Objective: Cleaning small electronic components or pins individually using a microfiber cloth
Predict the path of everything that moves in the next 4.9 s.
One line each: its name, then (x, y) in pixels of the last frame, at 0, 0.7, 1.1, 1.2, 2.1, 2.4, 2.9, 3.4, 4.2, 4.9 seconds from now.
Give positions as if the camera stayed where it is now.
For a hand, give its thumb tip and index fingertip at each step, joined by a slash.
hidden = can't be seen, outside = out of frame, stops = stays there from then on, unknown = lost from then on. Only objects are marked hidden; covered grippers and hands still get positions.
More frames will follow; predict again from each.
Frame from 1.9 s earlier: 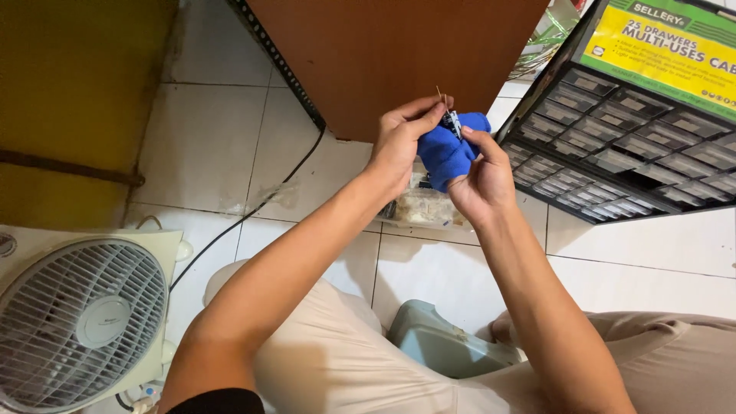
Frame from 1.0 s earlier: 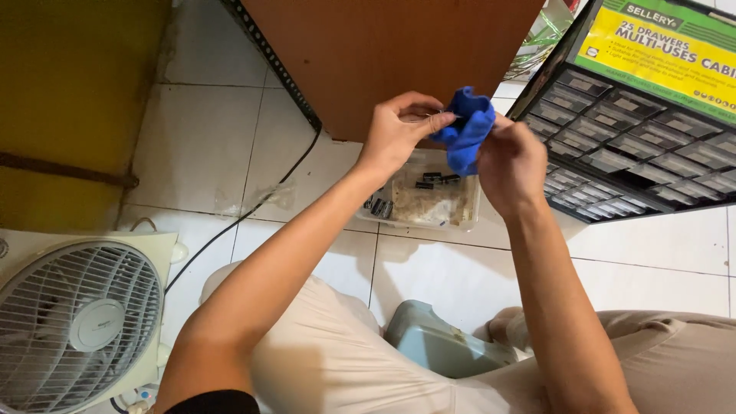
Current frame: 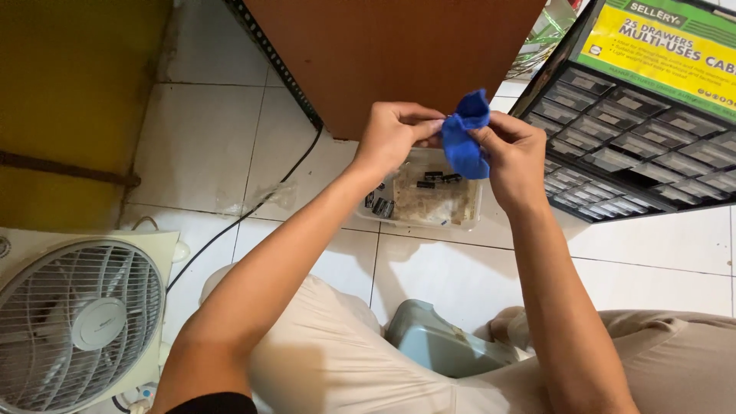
blue microfiber cloth: (466, 138) (461, 145) (464, 143) (462, 144) (471, 137) (465, 140) (473, 134) (453, 147) (456, 144) (471, 140)
left hand: (444, 125)/(447, 111) (437, 137)/(446, 127) (431, 133)/(435, 122) (432, 132)/(437, 120) (435, 125)/(441, 122) (436, 130)/(444, 127) (434, 125)/(434, 113) (438, 136)/(440, 121) (433, 134)/(439, 120) (433, 123)/(427, 108)
right hand: (465, 123)/(467, 115) (445, 137)/(454, 131) (444, 142)/(455, 123) (443, 142)/(454, 123) (454, 133)/(463, 123) (452, 138)/(459, 130) (457, 134)/(466, 123) (434, 143)/(444, 133) (440, 139)/(448, 132) (462, 132)/(459, 127)

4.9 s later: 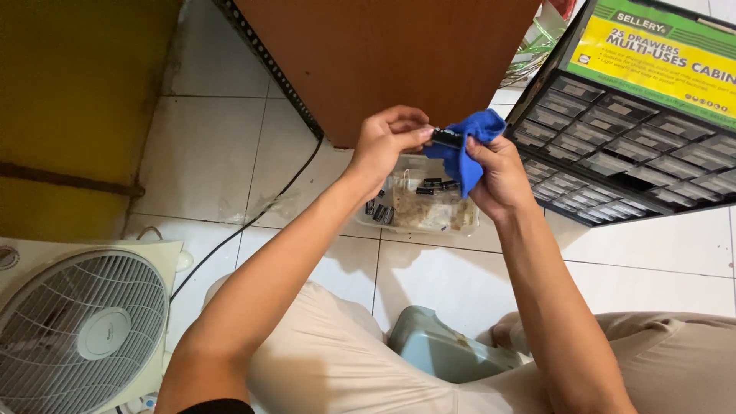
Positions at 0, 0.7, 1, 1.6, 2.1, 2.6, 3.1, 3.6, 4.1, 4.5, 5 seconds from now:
blue microfiber cloth: (469, 146) (462, 143) (451, 148) (439, 162) (445, 164) (450, 156) (445, 159) (446, 158) (444, 158) (445, 158) (452, 151)
left hand: (432, 131)/(426, 116) (432, 124)/(428, 109) (440, 133)/(441, 117) (427, 145)/(432, 132) (431, 135)/(437, 131) (438, 142)/(442, 143) (425, 137)/(427, 127) (429, 144)/(431, 138) (427, 143)/(429, 144) (434, 134)/(439, 130) (435, 145)/(438, 125)
right hand: (460, 139)/(458, 134) (458, 131)/(462, 126) (441, 146)/(452, 134) (432, 149)/(443, 135) (448, 139)/(453, 136) (445, 144)/(446, 140) (442, 148)/(452, 135) (439, 153)/(448, 140) (435, 156)/(446, 137) (447, 141)/(454, 135) (432, 155)/(442, 138)

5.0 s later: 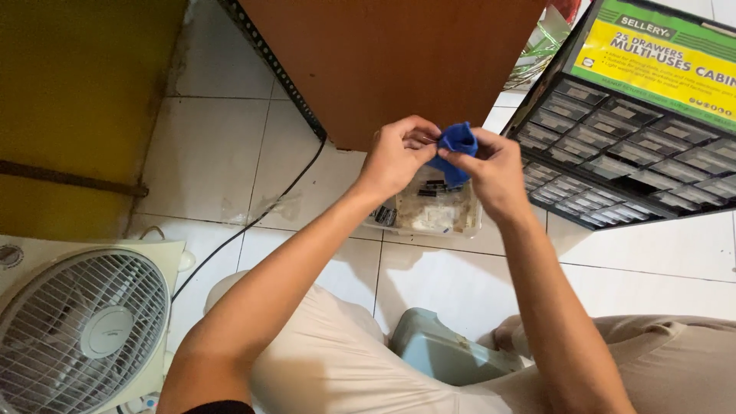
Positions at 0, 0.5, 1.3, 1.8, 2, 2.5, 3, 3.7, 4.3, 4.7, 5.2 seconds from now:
blue microfiber cloth: (454, 153) (446, 157) (444, 163) (444, 164) (449, 160) (532, 131) (491, 152) (473, 157) (447, 175) (440, 164) (437, 182)
black capacitor with wire leads: (444, 139) (440, 139) (439, 133) (439, 134) (437, 150) (432, 178) (437, 180) (433, 183) hidden hidden hidden
black capacitors with wire leads: hidden hidden hidden hidden hidden hidden (376, 192) (392, 185) (407, 180) (436, 137) (441, 136)
left hand: (438, 147)/(440, 127) (429, 143)/(429, 126) (423, 123)/(423, 118) (426, 123)/(424, 121) (441, 139)/(437, 134) (419, 173)/(421, 174) (426, 180)/(429, 175) (394, 184)/(390, 181) (407, 197)/(402, 190) (437, 139)/(432, 134) (436, 143)/(436, 129)
right hand: (435, 157)/(445, 140) (442, 146)/(451, 139) (450, 134)/(450, 134) (450, 138)/(455, 135) (442, 144)/(450, 141) (534, 121)/(547, 124) (488, 131)/(501, 122) (468, 141)/(478, 135) (440, 164)/(444, 159) (433, 151)/(441, 141) (446, 145)/(444, 156)

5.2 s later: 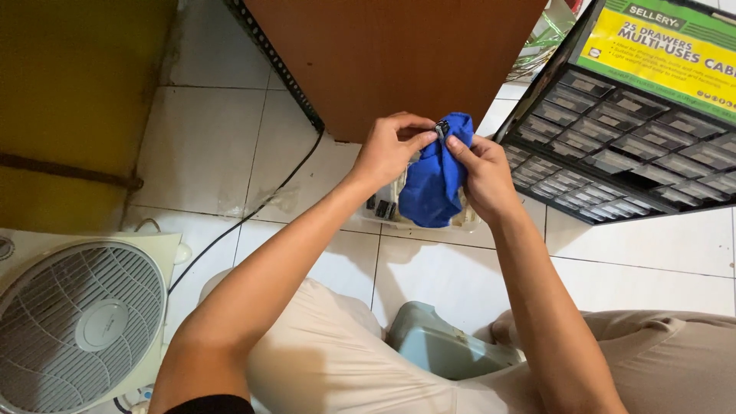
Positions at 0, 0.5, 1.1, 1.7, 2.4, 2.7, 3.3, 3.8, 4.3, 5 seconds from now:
blue microfiber cloth: (437, 176) (449, 170) (451, 164) (452, 172) (447, 173) (445, 171) (446, 170) (449, 163) (448, 165) (446, 156)
black capacitors with wire leads: (442, 129) (444, 135) (440, 139) (433, 153) (433, 152) (427, 159) (429, 157) (440, 142) (434, 145) (437, 149)
left hand: (436, 136)/(436, 122) (435, 138)/(436, 136) (431, 142)/(433, 137) (418, 155)/(421, 157) (415, 149)/(419, 156) (409, 159)/(414, 162) (413, 157)/(417, 157) (427, 147)/(430, 145) (428, 148)/(429, 134) (426, 149)/(432, 151)
right hand: (446, 138)/(444, 149) (452, 139)/(452, 148) (450, 146)/(451, 152) (442, 161)/(456, 170) (439, 160)/(445, 168) (437, 165)/(446, 171) (439, 164)/(445, 167) (449, 148)/(453, 151) (444, 153)/(449, 152) (434, 160)/(445, 145)

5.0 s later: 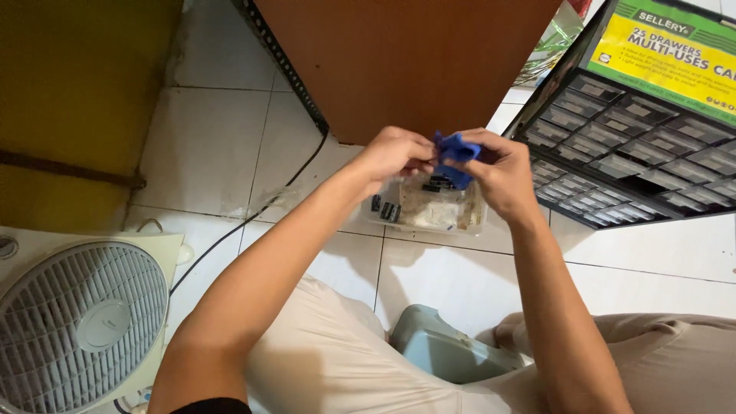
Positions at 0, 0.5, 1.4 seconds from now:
blue microfiber cloth: (454, 159) (463, 159) (468, 149)
left hand: (434, 152)/(439, 154) (432, 150)/(434, 147) (443, 136)/(450, 134)
right hand: (442, 162)/(453, 148) (456, 153)/(462, 149) (448, 148)/(459, 140)

